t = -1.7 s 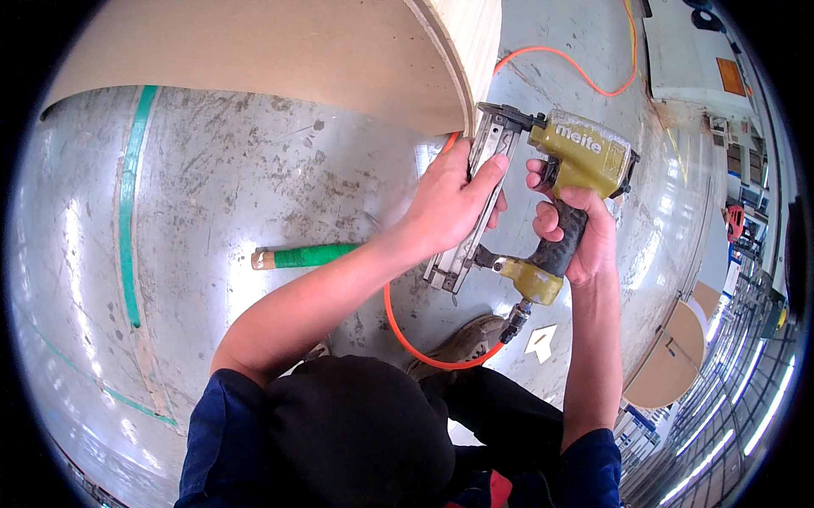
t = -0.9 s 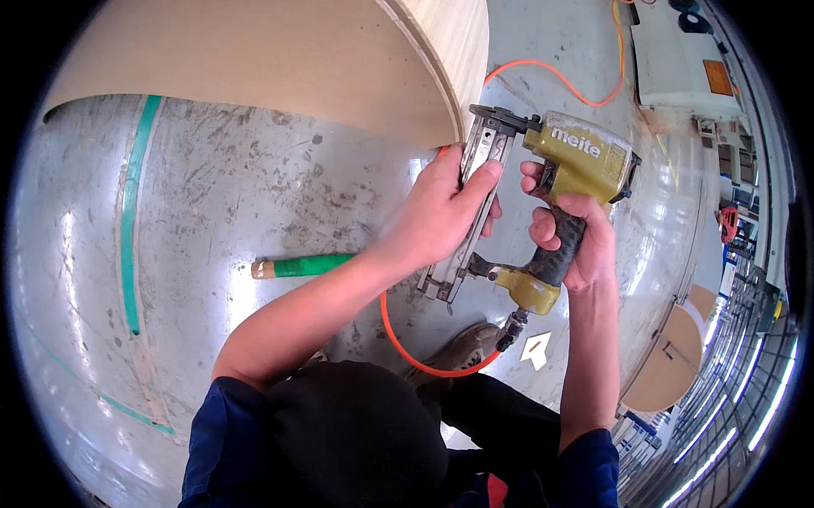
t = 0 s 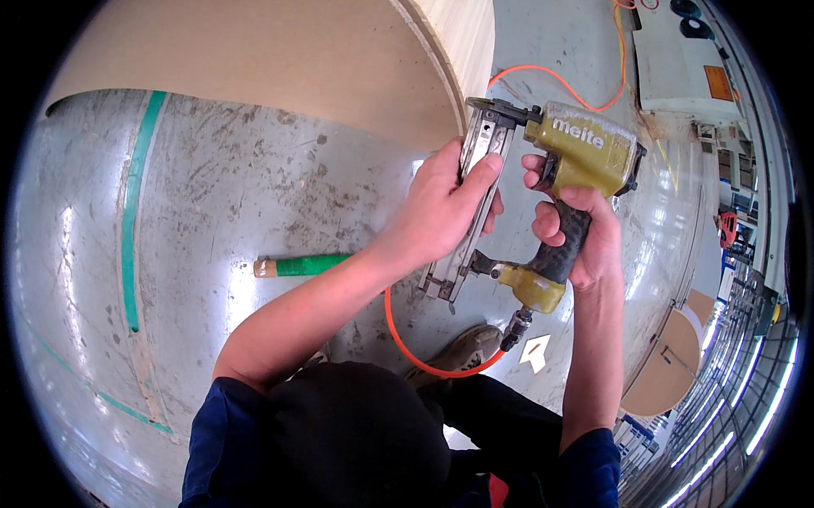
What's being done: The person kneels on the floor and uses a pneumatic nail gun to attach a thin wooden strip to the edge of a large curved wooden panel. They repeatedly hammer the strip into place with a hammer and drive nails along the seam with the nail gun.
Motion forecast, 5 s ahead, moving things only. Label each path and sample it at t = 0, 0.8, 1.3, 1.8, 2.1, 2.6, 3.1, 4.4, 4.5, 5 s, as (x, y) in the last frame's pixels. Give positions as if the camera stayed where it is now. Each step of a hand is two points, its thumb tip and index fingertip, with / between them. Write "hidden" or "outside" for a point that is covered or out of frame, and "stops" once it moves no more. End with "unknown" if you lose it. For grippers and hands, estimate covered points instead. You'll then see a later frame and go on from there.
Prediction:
olive-green pneumatic nail gun: (548, 193) (561, 182) (562, 181) (575, 168) (577, 163) (577, 158) (592, 143) (602, 209) (597, 224) (516, 268)
green-handled claw hammer: (322, 264) (322, 264) (322, 264) (322, 264) (322, 264) (322, 264) (322, 264) (322, 264) (338, 271) (340, 260)
left hand: (495, 156)/(495, 169) (498, 141)/(502, 154) (501, 140)/(502, 154) (499, 122)/(500, 139) (495, 114)/(500, 136) (495, 108)/(498, 134) (496, 84)/(504, 107) (377, 243)/(366, 207) (336, 263)/(330, 233) (305, 289)/(297, 243)
right hand: (568, 190)/(536, 162) (586, 181)/(547, 141) (587, 181)/(551, 138) (603, 168)/(558, 122) (606, 161)/(556, 115) (614, 155)/(559, 109) (638, 143)/(575, 84) (613, 227)/(590, 183) (598, 235)/(584, 204) (513, 277)/(517, 271)

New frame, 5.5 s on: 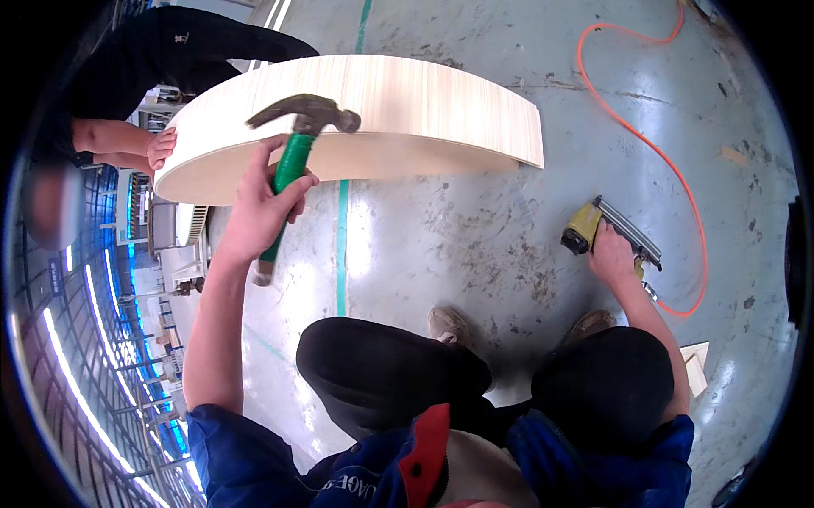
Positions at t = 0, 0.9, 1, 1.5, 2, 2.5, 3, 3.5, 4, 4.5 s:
olive-green pneumatic nail gun: (608, 237) (606, 245) (606, 245) (607, 248) (609, 245) (611, 243) (610, 244) (620, 245) (624, 258) (598, 288)
green-handled claw hammer: (293, 165) (326, 107) (343, 143) (380, 109) (408, 134) (448, 140) (523, 133) (416, 281) (434, 295) (458, 302)
left hand: (309, 173)/(293, 129) (337, 133)/(356, 87) (342, 154)/(370, 118) (395, 126)/(423, 83) (411, 152)/(441, 116) (457, 141)/(491, 121) (507, 143)/(543, 134) (415, 288)/(441, 281) (442, 302)/(458, 278) (474, 317)/(483, 291)
right hand: (598, 250)/(603, 227) (602, 260)/(604, 228) (600, 261)/(603, 225) (601, 260)/(604, 228) (601, 259)/(605, 225) (600, 257)/(604, 226) (601, 252)/(605, 226) (612, 260)/(616, 232) (623, 271)/(625, 258) (602, 302)/(607, 293)

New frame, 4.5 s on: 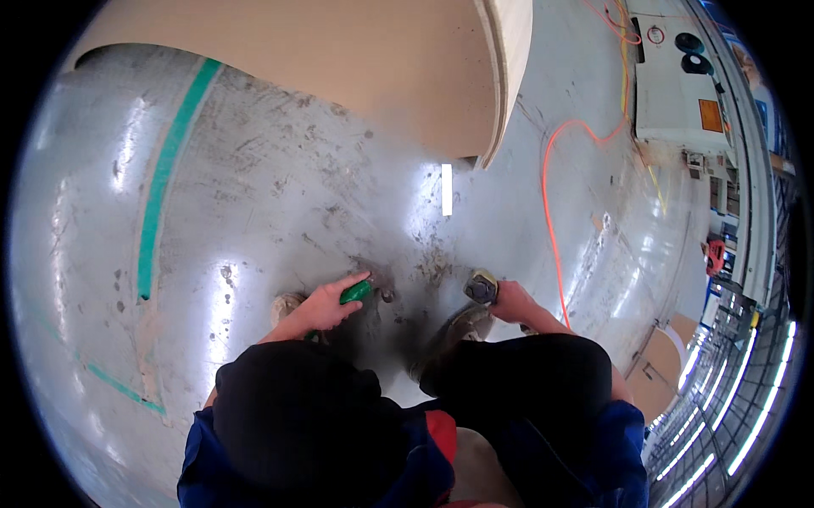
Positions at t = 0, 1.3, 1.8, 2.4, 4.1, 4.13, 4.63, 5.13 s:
olive-green pneumatic nail gun: (487, 292) (554, 251) (644, 172) (629, 134) (611, 133) (612, 132) stops
green-handled claw hammer: (354, 293) (302, 212) stops
left hand: (358, 308)/(365, 276) (400, 249)/(398, 221) (592, 159)/(561, 161) (557, 125)/(544, 99) (558, 127)/(520, 123) (558, 128)/(519, 125) (556, 129)/(521, 125) (559, 130)/(519, 132)
right hand: (492, 305)/(493, 297) (557, 273)/(548, 251) (680, 184)/(645, 114) (660, 124)/(613, 83) (645, 133)/(604, 80) (646, 133)/(605, 80) stops

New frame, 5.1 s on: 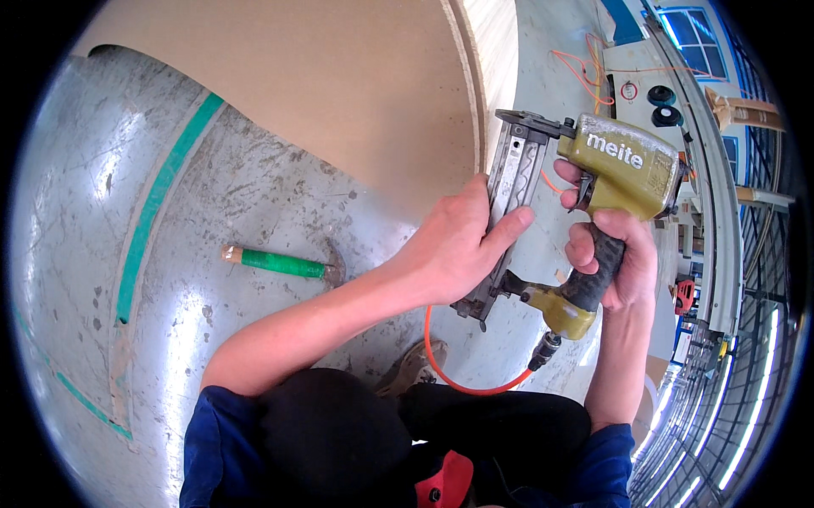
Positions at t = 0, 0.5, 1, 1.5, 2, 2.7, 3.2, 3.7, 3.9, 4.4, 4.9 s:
olive-green pneumatic nail gun: (577, 213) (547, 257) (434, 304) (388, 295) (387, 298) (387, 301) (383, 302) (397, 300) (443, 296) (619, 213) (612, 148)
green-handled claw hammer: (289, 264) (292, 265) (359, 217) (549, 83) (503, 94) (550, 177) (537, 250) (277, 272) (264, 268) (228, 216) (228, 216)
left hand: (527, 211)/(492, 209) (313, 287)/(304, 259) (364, 261)/(417, 194) (579, 144)/(621, 145) (550, 144)/(583, 140) (543, 196)/(571, 196) (508, 236)/(524, 241) (271, 285)/(265, 265) (258, 279)/(256, 264) (543, 213)/(536, 170) (557, 130)/(526, 124)
right hand: (606, 212)/(575, 164) (548, 283)/(532, 251) (433, 321)/(437, 317) (409, 316)/(403, 312) (411, 318)/(401, 313) (411, 323)/(404, 318) (405, 321)/(399, 318) (411, 315)/(411, 311) (442, 316)/(444, 310) (653, 240)/(617, 171) (683, 145)/(610, 88)

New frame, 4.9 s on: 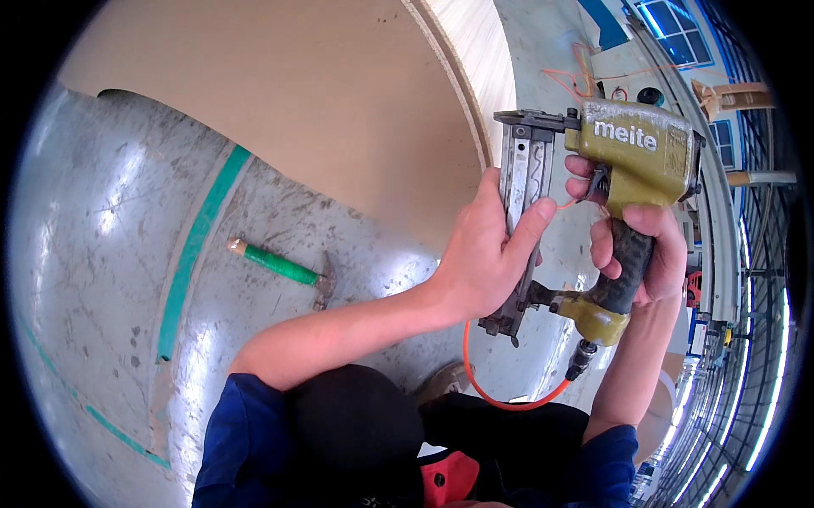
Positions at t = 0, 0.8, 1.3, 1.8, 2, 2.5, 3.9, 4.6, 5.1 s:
olive-green pneumatic nail gun: (589, 210) (582, 205) (592, 205) (585, 184) (586, 180) (584, 174) (592, 197) (597, 174) (588, 92)
left hand: (549, 202)/(526, 190) (543, 192)/(523, 186) (552, 192)/(528, 185) (541, 171)/(521, 161) (541, 164)/(520, 162) (540, 157)/(517, 157) (545, 182)/(524, 171) (545, 156)/(521, 152) (526, 82)/(503, 87)
right hand: (640, 205)/(590, 158) (631, 185)/(581, 156) (645, 187)/(595, 148) (639, 166)/(585, 127) (644, 163)/(587, 122) (643, 157)/(585, 117) (645, 184)/(592, 144) (657, 159)/(596, 113) (652, 70)/(582, 46)

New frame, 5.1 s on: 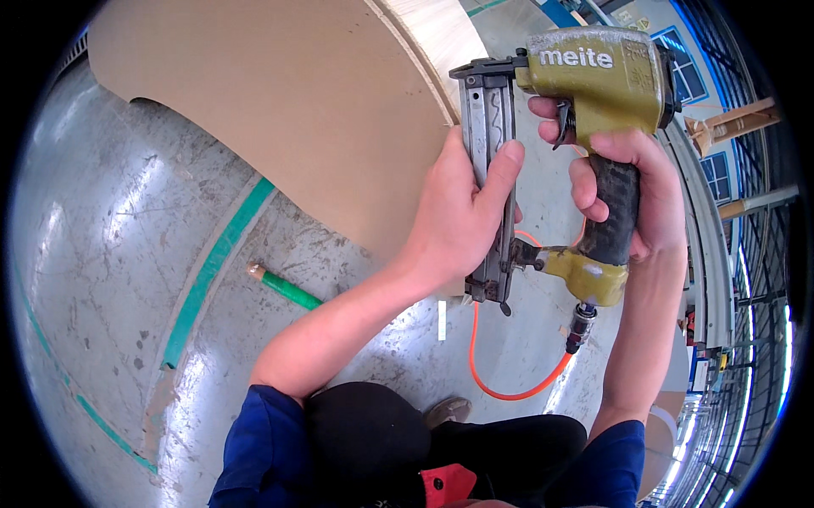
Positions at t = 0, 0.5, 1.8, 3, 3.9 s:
olive-green pneumatic nail gun: (560, 150) (556, 145) (456, 347) (397, 348) (399, 353)
green-handled claw hammer: (296, 293) (296, 293) (307, 324) (426, 3) (468, 101)
left hand: (513, 146)/(498, 148) (510, 140)/(496, 149) (304, 327)/(298, 308) (501, 64)/(514, 22) (492, 139)/(532, 104)
right hand: (605, 128)/(555, 115) (600, 118)/(550, 105) (463, 367)/(461, 358) (402, 364)/(402, 350) (406, 366)/(405, 351)

